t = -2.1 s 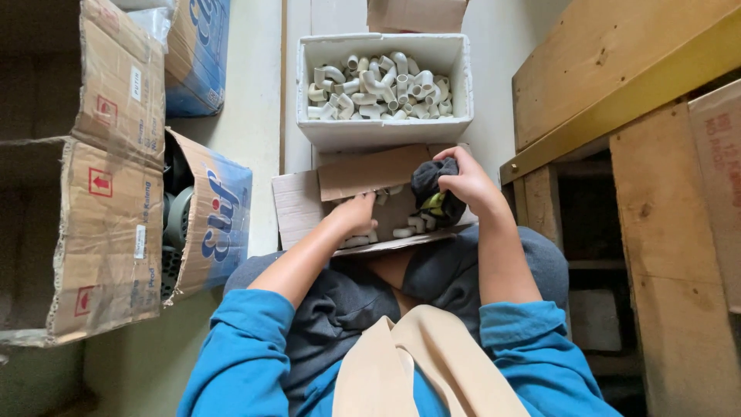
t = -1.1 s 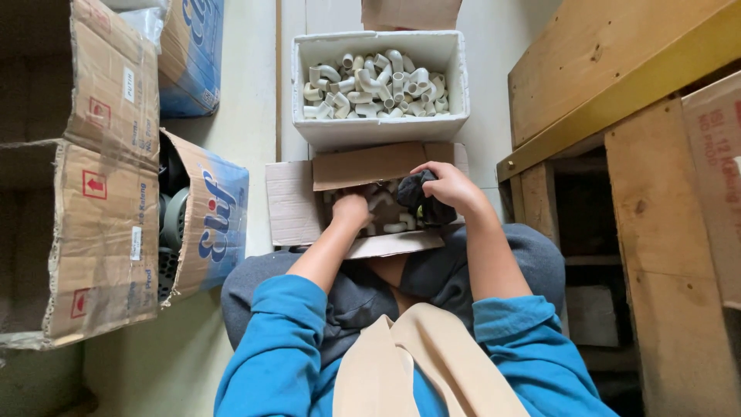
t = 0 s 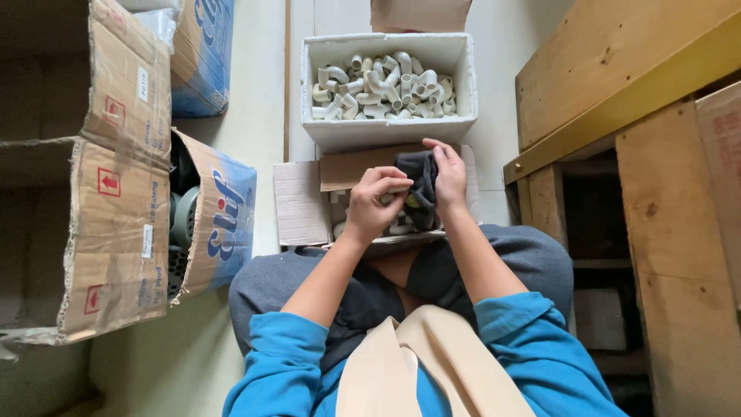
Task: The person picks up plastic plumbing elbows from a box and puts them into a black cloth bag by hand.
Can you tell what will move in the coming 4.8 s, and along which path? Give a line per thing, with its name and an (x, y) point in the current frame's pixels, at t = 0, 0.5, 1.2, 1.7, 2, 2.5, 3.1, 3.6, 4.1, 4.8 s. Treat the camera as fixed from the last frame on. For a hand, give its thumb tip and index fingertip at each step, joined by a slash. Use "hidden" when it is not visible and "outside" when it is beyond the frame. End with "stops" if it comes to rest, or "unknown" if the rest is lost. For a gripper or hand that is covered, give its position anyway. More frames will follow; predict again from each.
black cloth: (418, 188) (408, 192) (411, 197) (416, 188) (418, 179) (396, 185) (401, 204) (406, 183) (403, 194) (397, 199)
white plastic elbow: (388, 197) (400, 182) (399, 153) hidden hidden hidden hidden hidden hidden hidden
white plastic elbow: hidden hidden hidden hidden hidden (385, 179) (389, 185) (381, 172) (378, 171) (380, 196)
left hand: (408, 191)/(411, 183) (409, 188)/(407, 169) (400, 152)/(390, 136) (380, 173)/(379, 170) (372, 227)/(370, 224) (394, 188)/(381, 171) (393, 190)/(395, 174) (383, 178)/(372, 151) (384, 177)/(375, 161) (379, 204)/(383, 190)
right hand: (437, 148)/(426, 138) (430, 157)/(418, 145) (424, 159)/(414, 157) (418, 181)/(425, 155) (428, 173)/(428, 157) (393, 176)/(397, 164) (407, 172)/(398, 172) (424, 163)/(417, 153) (404, 165)/(402, 157) (389, 198)/(386, 181)

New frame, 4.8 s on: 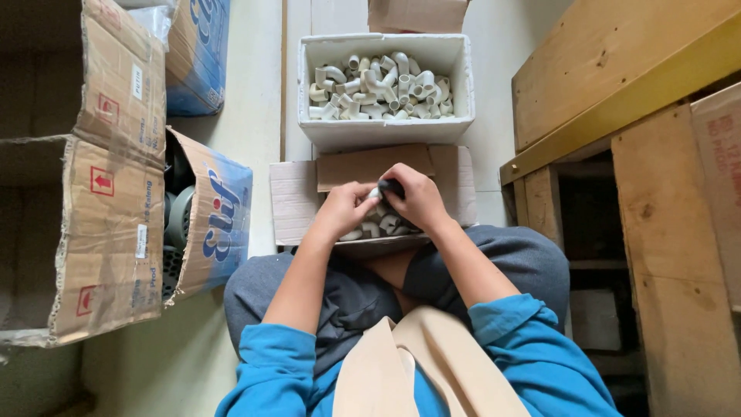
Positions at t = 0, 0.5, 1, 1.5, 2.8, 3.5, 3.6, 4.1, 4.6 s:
white plastic elbow: (377, 192) (351, 86) hidden hidden hidden hidden hidden hidden hidden
white plastic elbow: hidden hidden hidden (385, 185) hidden (387, 186) (381, 179) (387, 180) (369, 172)
left hand: (376, 200)/(380, 187) (364, 109)/(343, 70) (355, 227)/(358, 221) (387, 206)/(386, 196) (387, 187)/(386, 177) (395, 200)/(374, 167) (388, 192)/(383, 175) (391, 187)/(381, 173) (366, 170)/(363, 160)
right hand: (386, 194)/(383, 177) (410, 162)/(415, 171) (404, 174)/(407, 155) (393, 175)/(383, 159) (382, 167)/(375, 157) (402, 152)/(394, 145) (410, 150)/(397, 142) (407, 157)/(390, 158) (383, 174)/(381, 150)

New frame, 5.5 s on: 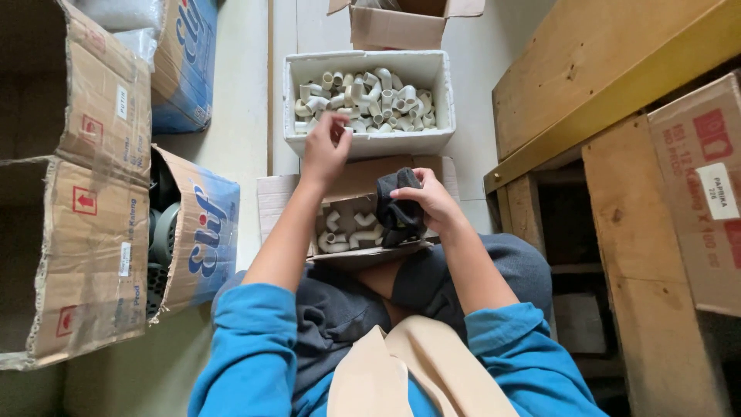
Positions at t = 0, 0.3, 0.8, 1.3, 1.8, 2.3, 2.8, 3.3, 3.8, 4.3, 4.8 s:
black cloth: (398, 206) (401, 198) (401, 199) (379, 204) (388, 205) (381, 207) (384, 208) (383, 210) (386, 211) (381, 205) (374, 223)
white plastic elbow: hidden hidden hidden (368, 196) (388, 196) (373, 200) (363, 191) (377, 209) (380, 194) (361, 203) (361, 189)
left hand: (350, 131)/(348, 121) (351, 246)/(356, 234) (334, 225)/(336, 225) (366, 200)/(370, 189) (384, 201)/(382, 188) (373, 197)/(361, 180) (358, 182)/(363, 178) (386, 218)/(381, 200) (384, 205)/(374, 183) (364, 205)/(360, 200) (371, 197)/(356, 185)
right hand: (391, 192)/(407, 175) (410, 187)/(410, 173) (405, 183)/(404, 172) (400, 177)/(378, 179) (393, 188)/(392, 180) (380, 185)/(385, 178) (393, 176)/(389, 173) (384, 182)/(378, 176) (401, 177)/(393, 177) (375, 205)/(374, 192) (373, 193)/(370, 187)

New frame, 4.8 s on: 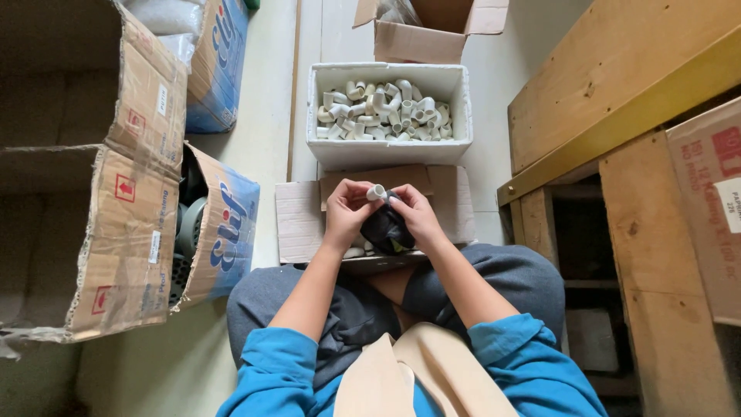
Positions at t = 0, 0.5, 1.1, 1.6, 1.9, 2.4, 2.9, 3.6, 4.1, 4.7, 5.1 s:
black cloth: (388, 228) (397, 230) (421, 211) (420, 209) (409, 211) (386, 209) (401, 211) (400, 213) (390, 213) (386, 208) (395, 233)
left hand: (387, 202)/(373, 189) (400, 199)/(393, 186) (387, 199)/(386, 195) (358, 250)/(356, 248) (390, 210)/(393, 191) (375, 201)/(375, 197) (393, 208)/(390, 193) (381, 201)/(371, 185) (391, 210)/(393, 190) (375, 212)/(374, 196) (395, 214)/(396, 197)
right hand: (388, 198)/(386, 192) (399, 199)/(398, 196) (429, 169)/(429, 173) (418, 191)/(425, 178) (408, 189)/(399, 178) (384, 204)/(383, 177) (406, 185)/(405, 182) (411, 186)/(409, 179) (391, 194)/(390, 188) (377, 205)/(376, 192) (399, 194)/(390, 193)

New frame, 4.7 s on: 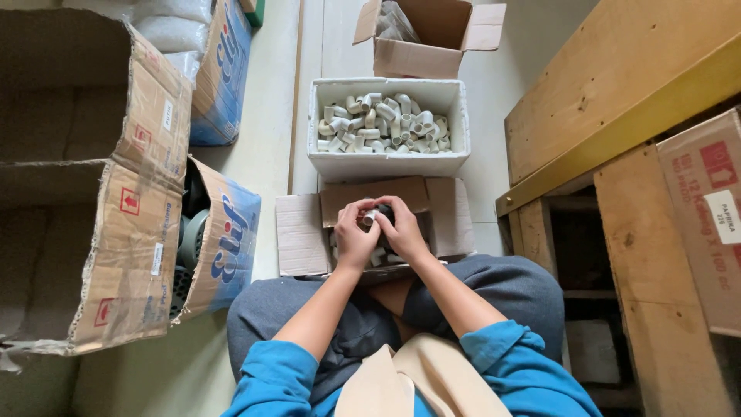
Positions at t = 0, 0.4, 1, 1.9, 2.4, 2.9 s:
black cloth: (386, 217) (395, 241) (396, 233) (400, 227) (400, 235) (396, 231)
white plastic elbow: (369, 217) (392, 216) (377, 201) (384, 211) (398, 214) (362, 132)
left hand: (375, 221)/(373, 205) (394, 223)/(395, 206) (376, 204)/(372, 189) (386, 215)/(386, 199) (393, 214)/(397, 207) (376, 135)/(361, 115)
right hand: (377, 213)/(375, 201) (398, 203)/(390, 202) (396, 213)/(396, 194) (405, 197)/(403, 190) (400, 202)/(401, 198) (403, 201)/(400, 198)

